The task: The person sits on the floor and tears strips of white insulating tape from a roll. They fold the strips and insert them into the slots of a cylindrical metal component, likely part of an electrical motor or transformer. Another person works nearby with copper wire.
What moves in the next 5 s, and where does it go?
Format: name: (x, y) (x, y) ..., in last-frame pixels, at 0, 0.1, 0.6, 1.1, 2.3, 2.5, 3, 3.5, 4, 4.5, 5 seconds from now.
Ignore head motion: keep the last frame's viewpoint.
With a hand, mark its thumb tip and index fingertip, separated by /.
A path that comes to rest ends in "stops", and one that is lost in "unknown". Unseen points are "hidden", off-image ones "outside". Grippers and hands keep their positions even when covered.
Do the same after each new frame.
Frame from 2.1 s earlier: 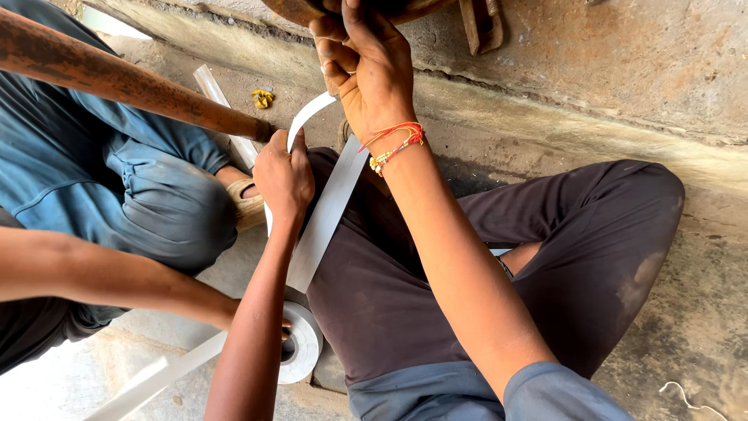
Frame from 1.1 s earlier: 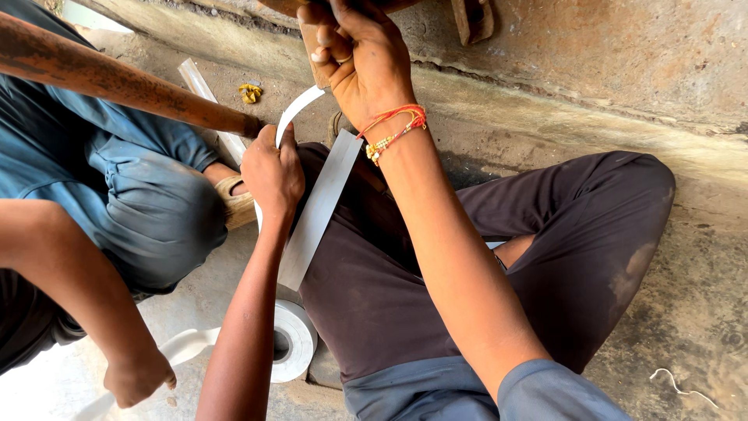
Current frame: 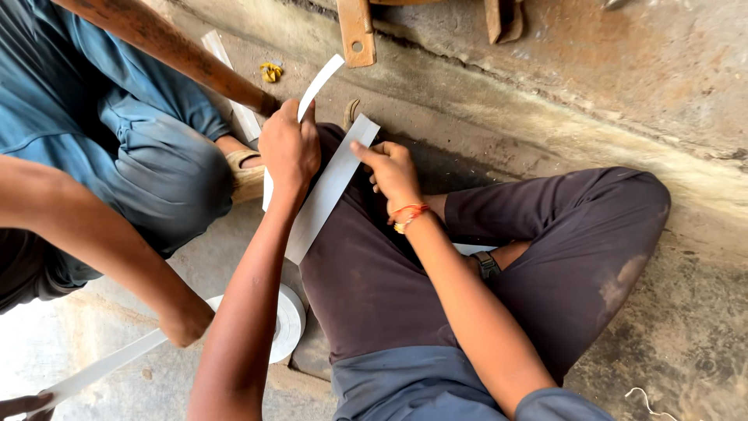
white insulating strip: (330, 189) (331, 187) (366, 176) (447, 151) (425, 179) (430, 163) (511, 148) (538, 132) (525, 128) (501, 146) (462, 159)
bunch of white insulating strips: (284, 131) (286, 130) (289, 130) (304, 185) (296, 263) (309, 232) (366, 151) (403, 144) (420, 139) (421, 142) (353, 185)
left hand: (310, 99)/(300, 121) (311, 102)/(301, 119) (306, 113)/(296, 121) (313, 166)/(312, 162) (331, 161)/(356, 170) (336, 147)/(360, 150) (390, 106)/(406, 98) (428, 110)/(428, 110) (415, 127)/(413, 132) (419, 126)/(403, 150) (440, 105)/(437, 104)
right hand: (359, 143)/(367, 159) (353, 146)/(360, 155) (387, 130)/(384, 128) (452, 111)/(444, 116) (418, 159)/(412, 140) (434, 144)/(428, 120) (518, 128)/(519, 104) (559, 107)/(560, 80) (535, 112)/(538, 89) (506, 128)/(505, 114) (458, 140)/(466, 114)

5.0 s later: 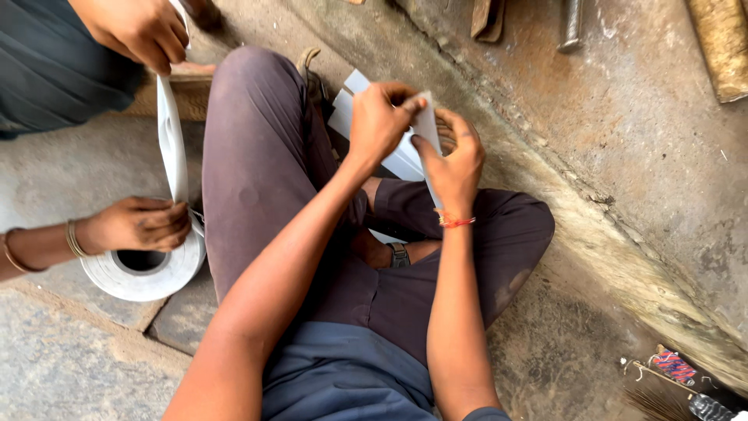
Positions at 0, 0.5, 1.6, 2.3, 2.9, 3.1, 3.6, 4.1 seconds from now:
white insulating strip: (430, 152) (437, 140) (424, 139) (428, 166) (436, 86) (443, 67) (439, 59) (404, 43)
left hand: (422, 97)/(417, 95) (430, 93)/(425, 87) (419, 84)/(424, 81) (412, 81)/(418, 79) (402, 22)/outside outside outside outside
right hand: (421, 137)/(436, 116) (424, 105)/(445, 91) (425, 98)/(429, 94) (418, 91)/(420, 91) outside outside outside outside

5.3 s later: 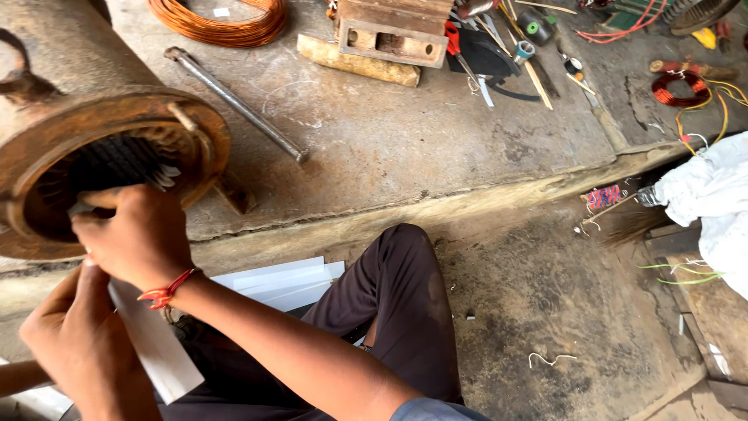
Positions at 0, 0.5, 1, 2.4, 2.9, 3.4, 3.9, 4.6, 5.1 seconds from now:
white insulating strip: (131, 306) (153, 315) (143, 310) (161, 294) (151, 298) (142, 283) (131, 272) (120, 261) (118, 248)
left hand: (93, 261)/(98, 253) (108, 263)/(120, 264) (135, 339)/(120, 322) (175, 383)/(172, 385) (176, 383)/(174, 386) (177, 382)/(175, 384) (178, 381)/(176, 384) (137, 302)/(117, 293) (122, 282)/(110, 272)
right hand: (77, 218)/(85, 208) (89, 235)/(107, 229) (115, 262)/(127, 254) (114, 263)/(123, 274) (142, 294)/(153, 301) (125, 277)/(134, 284) (122, 260)/(125, 277) (295, 298)/(299, 300) (304, 285)/(303, 289)

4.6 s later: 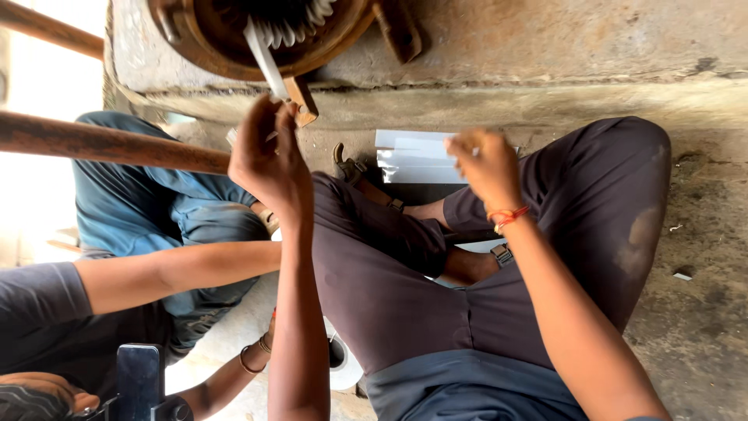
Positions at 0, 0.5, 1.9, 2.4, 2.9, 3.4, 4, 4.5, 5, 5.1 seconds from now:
white insulating strip: (267, 63) (263, 48) (246, 44) (245, 40) (249, 36) hidden hidden hidden hidden hidden
left hand: (285, 111)/(268, 99) (270, 87)/(260, 75) (245, 54)/(250, 95) (244, 49)/(247, 98) (248, 45)/(253, 91) (405, 156)/(400, 149) (409, 157)/(412, 145) (406, 147)/(404, 152) (408, 156)/(401, 149) (405, 152)/(400, 147)
right hand: (443, 138)/(449, 142) (458, 125)/(456, 129) (455, 128)/(457, 132) (456, 129)/(458, 134) (457, 131)/(458, 136) (474, 109)/(472, 112) (444, 123)/(447, 127) (426, 128)/(435, 132) (428, 130)/(440, 137) (428, 130)/(440, 142)

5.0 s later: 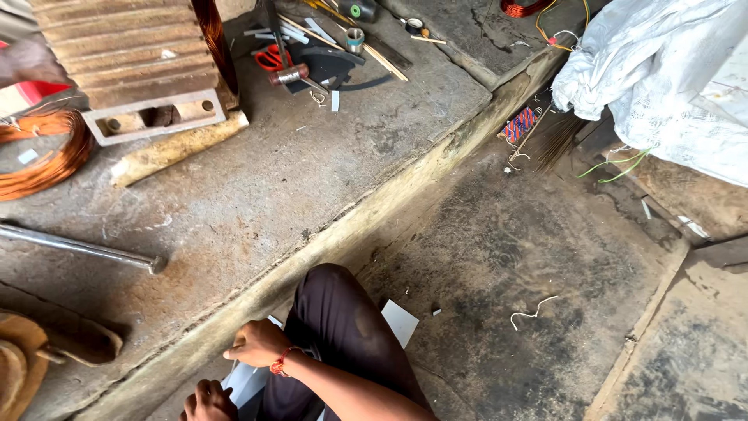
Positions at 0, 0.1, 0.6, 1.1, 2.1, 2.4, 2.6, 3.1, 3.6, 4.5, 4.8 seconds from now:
white insulating strip: hidden hidden (222, 376) (234, 367) (214, 395) (216, 398) (217, 395) (224, 396) (239, 390) (227, 394) (251, 373)
left hand: (229, 387)/(218, 386) (223, 386)/(215, 385) (229, 376)/(223, 386) (244, 372)/(238, 378) (169, 405)/(165, 389) (168, 405)/(165, 393) (167, 404)/(165, 395) (169, 402)/(171, 400) (174, 398)/(175, 401) (164, 398)/(169, 409) (159, 410)/(171, 417)
right hand: (227, 355)/(243, 354) (225, 356)/(244, 357) (212, 351)/(226, 340) (208, 366)/(221, 345) (195, 418)/(195, 381) (190, 411)/(198, 383) (187, 411)/(196, 386) (192, 409)/(199, 389) (194, 407)/(202, 390) (200, 397)/(188, 380) (192, 411)/(181, 397)

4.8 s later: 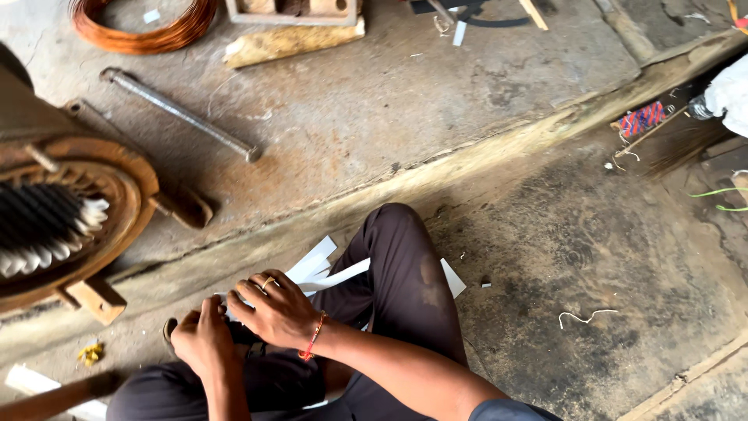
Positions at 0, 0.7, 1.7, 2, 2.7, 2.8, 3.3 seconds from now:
white insulating strip: (298, 288) (296, 298) (297, 314) (309, 321) (268, 334) (248, 337) (174, 338)
left hand: (210, 297)/(219, 306) (214, 313)/(221, 319) (214, 317)/(218, 327) (233, 301)/(242, 320) (227, 327)/(201, 297) (211, 332)/(177, 299) (120, 321)/(57, 287)
right hand: (243, 312)/(234, 296) (247, 324)/(237, 304) (253, 330)/(243, 316) (260, 319)/(264, 318) (241, 307)/(230, 288) (222, 309)/(207, 290) (129, 294)/(105, 265)

